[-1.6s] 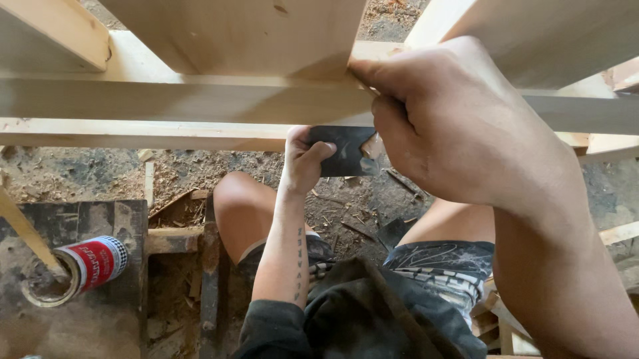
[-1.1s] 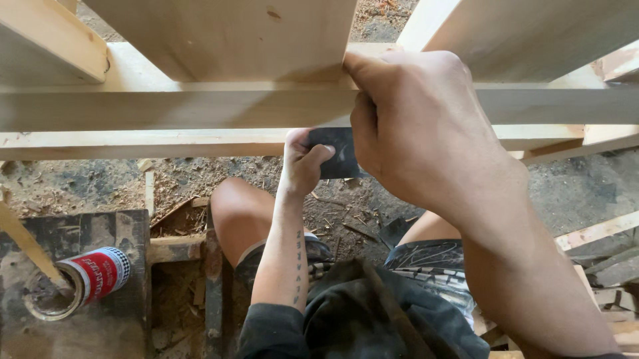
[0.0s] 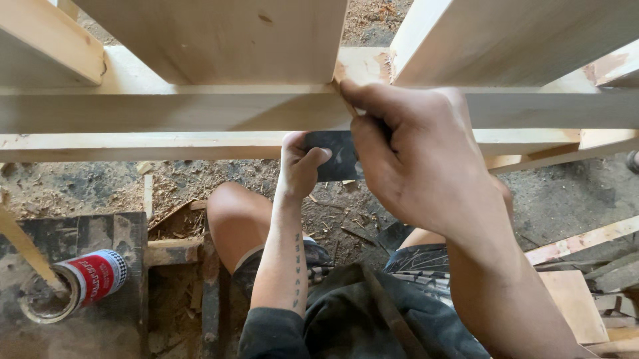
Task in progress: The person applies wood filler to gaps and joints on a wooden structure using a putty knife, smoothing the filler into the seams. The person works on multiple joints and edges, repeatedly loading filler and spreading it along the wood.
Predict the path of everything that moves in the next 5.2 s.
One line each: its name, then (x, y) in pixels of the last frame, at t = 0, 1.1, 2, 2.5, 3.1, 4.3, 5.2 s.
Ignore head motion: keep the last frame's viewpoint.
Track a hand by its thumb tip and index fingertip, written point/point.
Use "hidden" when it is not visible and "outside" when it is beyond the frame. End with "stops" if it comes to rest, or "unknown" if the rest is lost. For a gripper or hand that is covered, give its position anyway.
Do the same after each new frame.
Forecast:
large dark metal scraper plate with wood filler: (334, 156) (345, 153) (341, 155) (346, 151) (340, 240) outside outside
thin wooden applicator stick: (342, 94) (348, 72) (367, 80) (379, 136) (392, 269) outside (195, 87)
left hand: (326, 153)/(332, 130) (333, 151)/(340, 134) (328, 152)/(332, 129) (338, 141)/(344, 123) (317, 243)/(321, 233) outside outside
right hand: (361, 112)/(338, 83) (381, 95)/(362, 64) (382, 93)/(367, 63) (414, 154)/(391, 127) (432, 297)/(392, 260) outside (177, 55)/(190, 80)

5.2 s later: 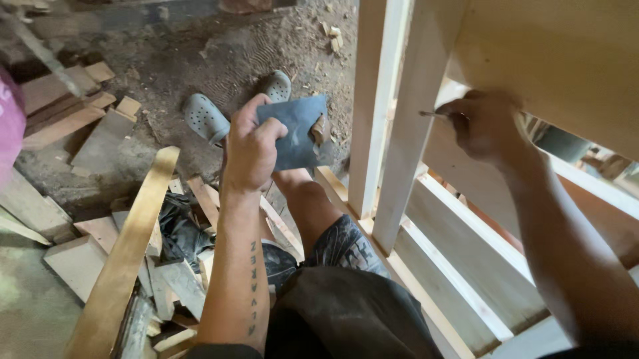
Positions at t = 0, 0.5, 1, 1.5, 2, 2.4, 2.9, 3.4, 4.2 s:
large dark metal scraper plate with wood filler: (296, 133) (289, 162) (307, 148) (334, 122) (248, 95) (265, 105) (240, 99) (234, 95) (240, 92)
thin wooden applicator stick: (432, 115) (449, 107) (403, 142) (405, 128) (415, 123) (423, 116) (423, 120) (421, 119) (412, 124)
left hand: (278, 125)/(280, 121) (274, 155)/(276, 150) (296, 136)/(295, 134) (323, 109)/(322, 103) (232, 73)/(246, 60) (248, 83)/(261, 74) (225, 74)/(240, 62) (219, 70)/(236, 59) (222, 68)/(238, 62)
right hand: (447, 116)/(436, 111) (473, 127)/(459, 110) (409, 159)/(407, 137) (396, 141)/(408, 128) (406, 132)/(425, 123) (409, 127)/(413, 115) (419, 127)/(424, 119) (416, 126)/(413, 115) (406, 133)/(408, 124)

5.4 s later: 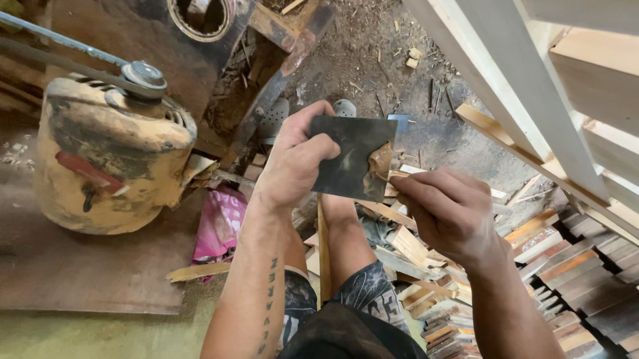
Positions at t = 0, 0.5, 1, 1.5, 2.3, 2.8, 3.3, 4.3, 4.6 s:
large dark metal scraper plate with wood filler: (352, 158) (358, 158) (326, 170) (314, 174) (309, 175) (326, 159) (344, 147) (367, 104) (355, 119)
thin wooden applicator stick: (384, 177) (405, 181) (540, 60) (536, 58) (519, 74) (371, 147) (345, 115) hidden hidden
small metal putty scraper: (402, 123) (402, 123) (402, 123) (402, 123) (402, 123) (402, 123) (402, 123) (413, 130) (395, 121)
left hand: (333, 147)/(333, 138) (342, 148)/(344, 140) (309, 164)/(310, 155) (297, 168)/(297, 157) (291, 170)/(294, 158) (307, 156)/(307, 144) (333, 149)/(332, 147) (357, 111)/(356, 110) (346, 123)/(340, 115)
right hand: (398, 190)/(399, 181) (416, 197)/(417, 183) (526, 86)/(544, 59) (522, 85)/(527, 62) (502, 88)/(508, 80) (363, 143)/(369, 136) (341, 115)/(344, 113) (400, 128)/(409, 122) (384, 117)/(397, 113)

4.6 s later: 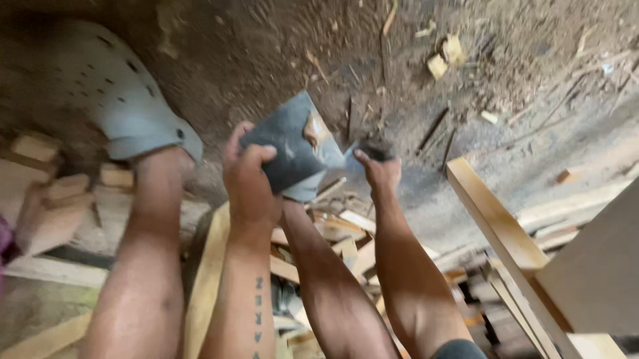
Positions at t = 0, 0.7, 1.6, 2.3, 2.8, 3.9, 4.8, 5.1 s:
large dark metal scraper plate with wood filler: (293, 143) outside hidden hidden hidden hidden hidden hidden
small metal putty scraper: (363, 155) outside hidden hidden hidden hidden hidden hidden
left hand: (269, 146)/(262, 120) outside/(158, 338) unknown
right hand: (349, 142)/(370, 140) outside/(429, 343) unknown

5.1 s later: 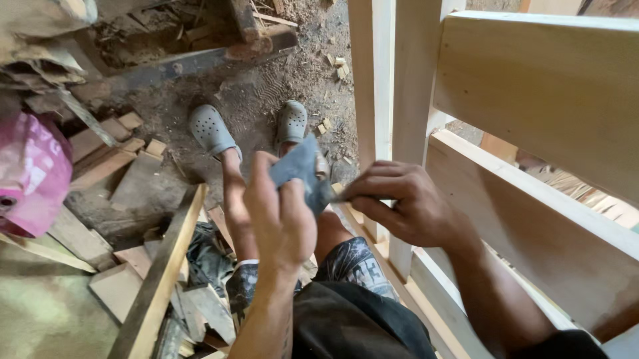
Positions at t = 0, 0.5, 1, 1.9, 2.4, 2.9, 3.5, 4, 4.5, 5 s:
large dark metal scraper plate with wood filler: (302, 177) (329, 146) (330, 153) (364, 169) (378, 175) (380, 176) (362, 175) (361, 168) (355, 174) (337, 148)
small metal putty scraper: (341, 197) (419, 161) (468, 138) (492, 121) (478, 126) (478, 131) (489, 128) (484, 132) (467, 148) (417, 146)
left hand: (294, 177)/(293, 175) (311, 158)/(309, 146) (316, 164)/(314, 158) (355, 176)/(353, 170) (366, 180)/(364, 170) (368, 179)/(367, 171) (349, 180)/(348, 172) (348, 170)/(348, 164) (344, 174)/(342, 169) (326, 150)/(324, 143)
right hand: (352, 204)/(345, 194) (426, 176)/(416, 162) (461, 164)/(472, 129) (483, 134)/(480, 118) (471, 138)/(464, 126) (471, 137)/(457, 128) (490, 139)/(484, 131) (488, 135)/(476, 133) (463, 158)/(457, 137) (442, 145)/(434, 143)

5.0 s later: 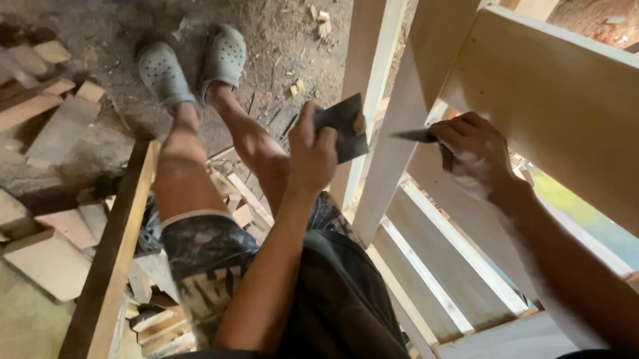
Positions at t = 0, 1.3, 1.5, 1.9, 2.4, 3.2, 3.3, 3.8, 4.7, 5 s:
large dark metal scraper plate with wood filler: (340, 130) (305, 145) (318, 138) (324, 138) (342, 127) (341, 113) (335, 112) (309, 123) (297, 114) (289, 112)
small metal putty scraper: (416, 136) (424, 179) (417, 157) (424, 144) (432, 140) (426, 164) (423, 165) (455, 145) (464, 129) (465, 130)
left hand: (329, 131)/(327, 123) (290, 145)/(289, 140) (305, 133)/(308, 127) (311, 137)/(312, 131) (328, 126)/(328, 123) (326, 114)/(324, 106) (317, 116)/(316, 108) (298, 122)/(295, 115) (282, 114)/(284, 106) (273, 113)/(277, 107)
right hand: (440, 138)/(433, 135) (452, 187)/(450, 178) (443, 169)/(434, 158) (455, 160)/(444, 144) (465, 151)/(451, 135) (453, 152)/(442, 156) (455, 157)/(443, 162) (463, 152)/(469, 150) (479, 147)/(480, 146) (478, 139)/(480, 137)

